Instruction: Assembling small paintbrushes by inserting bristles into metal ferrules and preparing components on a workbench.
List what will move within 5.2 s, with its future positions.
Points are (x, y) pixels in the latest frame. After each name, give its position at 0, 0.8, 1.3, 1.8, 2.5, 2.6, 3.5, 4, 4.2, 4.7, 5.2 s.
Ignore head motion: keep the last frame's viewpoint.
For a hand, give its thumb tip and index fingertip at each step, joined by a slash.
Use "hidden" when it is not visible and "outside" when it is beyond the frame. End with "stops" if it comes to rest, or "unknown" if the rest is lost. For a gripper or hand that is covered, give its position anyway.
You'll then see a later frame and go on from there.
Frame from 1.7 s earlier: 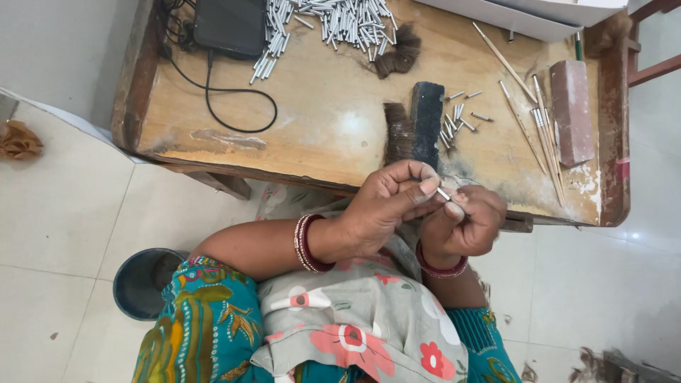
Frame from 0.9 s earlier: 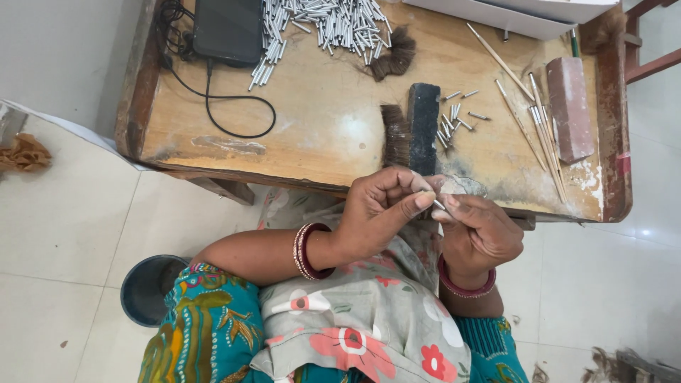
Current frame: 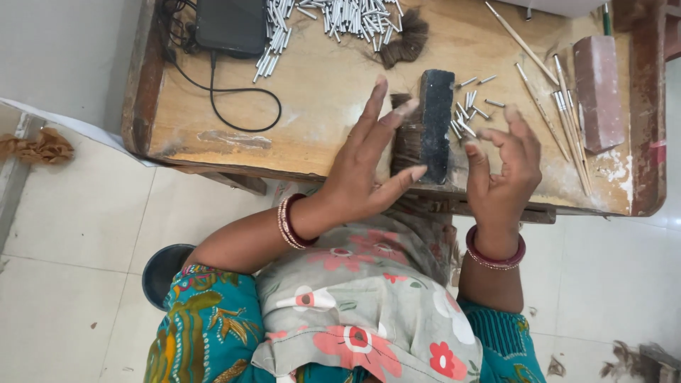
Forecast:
small silver metal ferrule: hidden hidden hidden hidden hidden hidden hidden (451, 175) (451, 180) (449, 191) (452, 200)
small tuft of brown bristles: hidden hidden hidden (436, 186) (436, 195) (433, 193) (469, 194) (459, 187) (459, 187) hidden hidden
left hand: (416, 171)/(413, 115) (380, 159)/(366, 116) (394, 178)/(390, 169) (429, 192)/(421, 192) (429, 195)/(422, 197) (426, 194)/(421, 197) (290, 30)/(286, 18) (445, 175)/(448, 168) (438, 171)/(442, 170) (436, 188)/(440, 187) (436, 193)/(438, 192)
right hand: (470, 140)/(483, 142) (401, 173)/(405, 170) (407, 168)/(414, 168) (436, 190)/(450, 195) (428, 213)/(437, 183) (422, 204)/(434, 185) (479, 193)/(484, 188) (469, 196)/(467, 187) (472, 195)/(471, 184) (452, 190)/(463, 198) (448, 199)/(470, 192)

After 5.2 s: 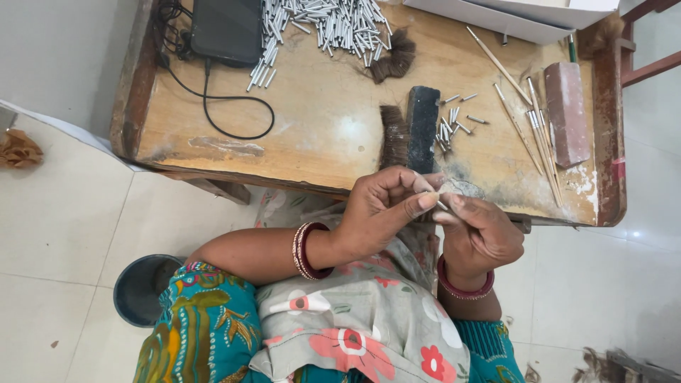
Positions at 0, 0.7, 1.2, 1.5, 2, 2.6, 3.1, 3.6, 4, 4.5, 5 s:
small tuft of brown bristles: hidden hidden hidden hidden hidden (436, 192) (428, 203) (427, 202) (434, 197) (454, 196) (440, 199)
left hand: (427, 199)/(428, 198) (424, 202)/(424, 204) (391, 189)/(404, 118) (416, 186)/(407, 135) (380, 185)/(385, 159) (400, 185)/(391, 157) (424, 208)/(413, 209) (423, 204)/(419, 207) (381, 128)/(379, 119) (279, 44)/(275, 40) (431, 177)/(433, 171)
right hand: (437, 205)/(458, 198) (438, 199)/(445, 206) (433, 173)/(451, 153) (414, 189)/(429, 176) (395, 174)/(402, 178) (440, 192)/(448, 186) (432, 202)/(433, 203) (416, 215)/(426, 190) (449, 198)/(450, 191) (460, 199)/(466, 191) (451, 206)/(452, 197)

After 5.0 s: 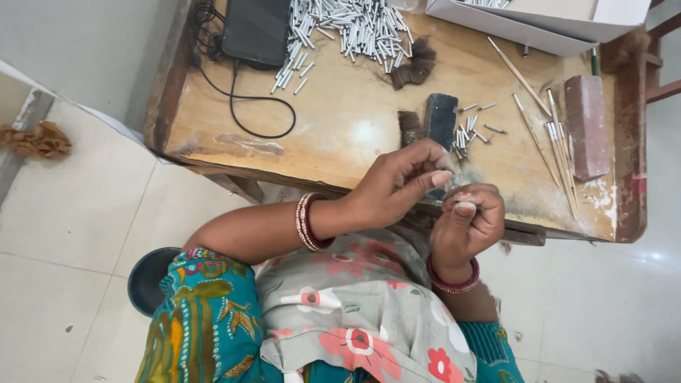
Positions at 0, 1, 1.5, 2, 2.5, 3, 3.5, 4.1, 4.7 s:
small silver metal ferrule: (451, 174) (451, 204) (448, 212) (445, 213) (434, 200) hidden hidden hidden hidden
left hand: (443, 178)/(446, 173) (438, 199)/(443, 198) (438, 207)/(439, 205) (431, 206)/(429, 211) (425, 199)/(432, 199) (428, 197)/(427, 125) (387, 164)/(381, 119) (401, 185)/(398, 178) (434, 204)/(425, 205)
right hand: (462, 208)/(464, 200) (450, 221)/(472, 211) (451, 207)/(460, 210) (441, 207)/(452, 211) (440, 200)/(448, 206) (426, 191)/(441, 174) (408, 181)/(412, 179) (420, 177)/(425, 177) (440, 203)/(444, 201)

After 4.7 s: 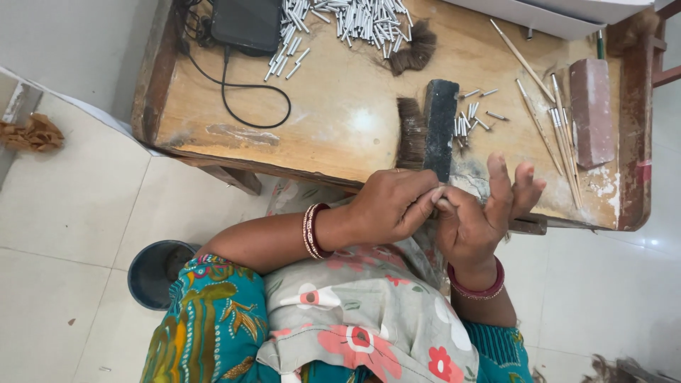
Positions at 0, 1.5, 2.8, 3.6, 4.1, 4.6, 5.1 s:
small tuft of brown bristles: (442, 193) (459, 189) (461, 205) hidden hidden hidden hidden
left hand: (437, 196)/(427, 196) (389, 107)/(401, 94) (439, 193)/(441, 190) (436, 195)/(440, 196) (427, 194)/(437, 193) (411, 175)/(414, 103) (401, 156)/(392, 107)
right hand: (442, 195)/(446, 192) (466, 194)/(468, 189) (465, 199)/(472, 202) (442, 197)/(456, 199) (441, 195)/(453, 202) (460, 152)/(484, 143) (419, 186)/(430, 183)

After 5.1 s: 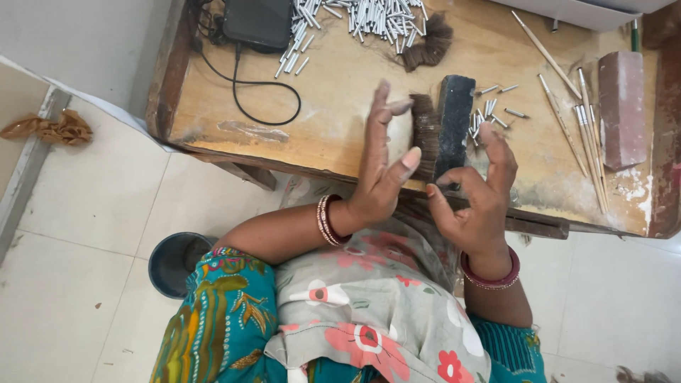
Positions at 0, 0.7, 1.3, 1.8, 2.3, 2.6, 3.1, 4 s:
small tuft of brown bristles: hidden hidden (458, 191) (466, 197) (446, 194) (480, 197) (463, 195) (478, 212)
left hand: (414, 155)/(406, 104) (412, 181)/(410, 168) (449, 194)/(440, 192) (435, 186)/(428, 186) (442, 195)/(435, 199) (339, 76)/(346, 59) (415, 145)/(429, 136) (456, 194)/(457, 197)
right hand: (433, 185)/(445, 182) (425, 173)/(429, 172) (458, 195)/(469, 200) (472, 195)/(474, 195) (444, 193)/(455, 194) (491, 201)/(495, 194) (473, 197)/(476, 188) (478, 210)/(491, 212)

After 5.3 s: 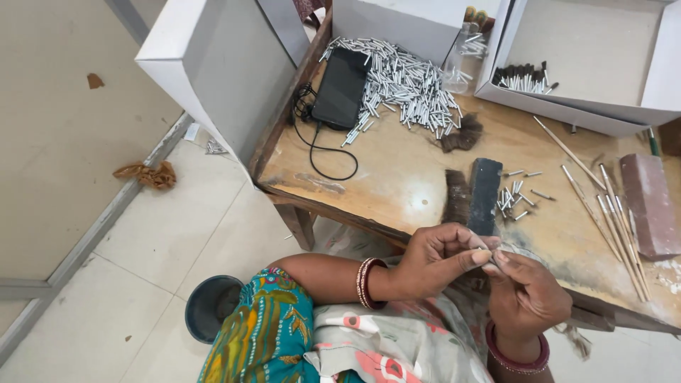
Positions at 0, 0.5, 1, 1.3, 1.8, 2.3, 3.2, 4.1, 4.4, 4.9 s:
small silver metal ferrule: (491, 256) (488, 252) (485, 246) (510, 216) hidden hidden hidden hidden hidden hidden
left hand: (478, 255)/(483, 252) (476, 247)/(486, 244) (474, 241)/(480, 240) (463, 211)/(466, 179) (426, 180)/(412, 146) (426, 191)/(393, 139) (411, 187)/(355, 142) (406, 185)/(375, 155) (407, 187)/(356, 150) (411, 187)/(377, 147)
right hand: (493, 258)/(501, 260) (489, 249)/(499, 254) (488, 244)/(497, 251) (515, 218)/(527, 219) (504, 215)/(543, 200) (508, 215)/(541, 199) (506, 218)/(539, 204) stops

